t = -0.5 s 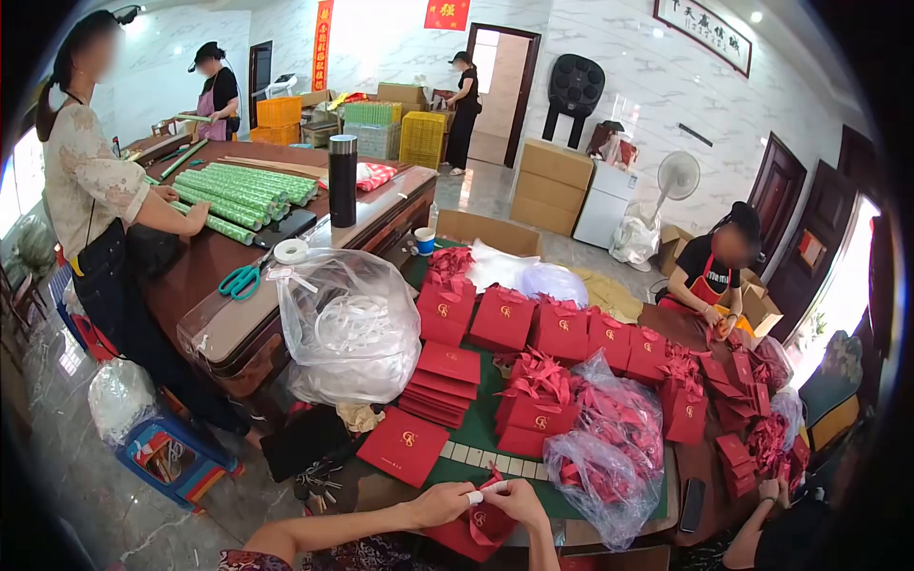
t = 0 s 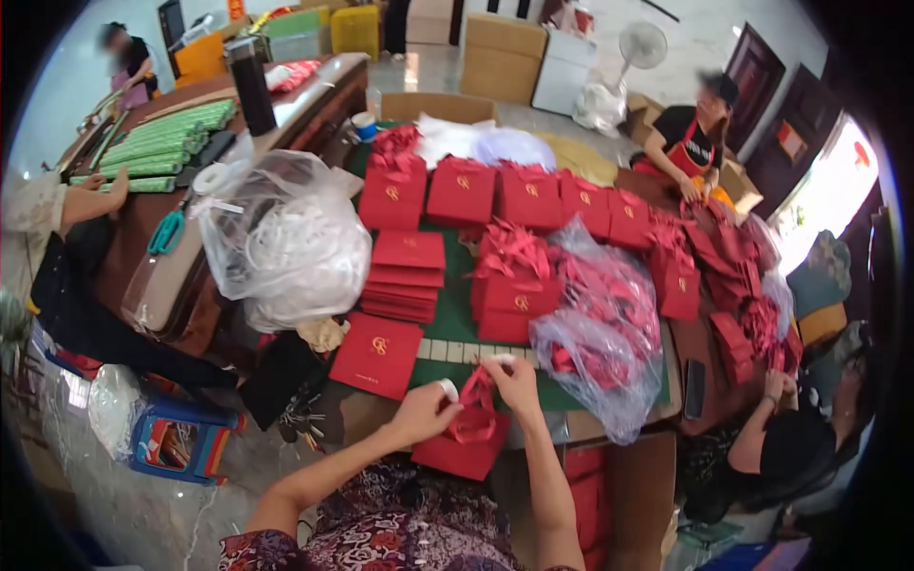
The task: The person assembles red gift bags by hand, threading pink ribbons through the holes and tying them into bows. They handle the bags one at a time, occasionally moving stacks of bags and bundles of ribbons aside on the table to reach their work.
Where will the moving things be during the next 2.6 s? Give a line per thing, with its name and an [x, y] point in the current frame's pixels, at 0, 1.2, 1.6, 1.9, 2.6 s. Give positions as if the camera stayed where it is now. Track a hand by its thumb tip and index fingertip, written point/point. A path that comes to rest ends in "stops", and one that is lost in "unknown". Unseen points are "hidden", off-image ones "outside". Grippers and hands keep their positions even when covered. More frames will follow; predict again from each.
red gift bag with ribbon handles: [463, 440] [469, 432] [471, 432] [480, 415] [476, 423]
left hand: [461, 408]/[453, 401] [479, 387]/[477, 379] [483, 391]/[481, 382] [465, 388]/[455, 361] [458, 435]/[456, 395]
right hand: [486, 361]/[486, 360] [495, 379]/[493, 369] [493, 381]/[491, 371] [523, 372]/[523, 367] [528, 336]/[525, 327]

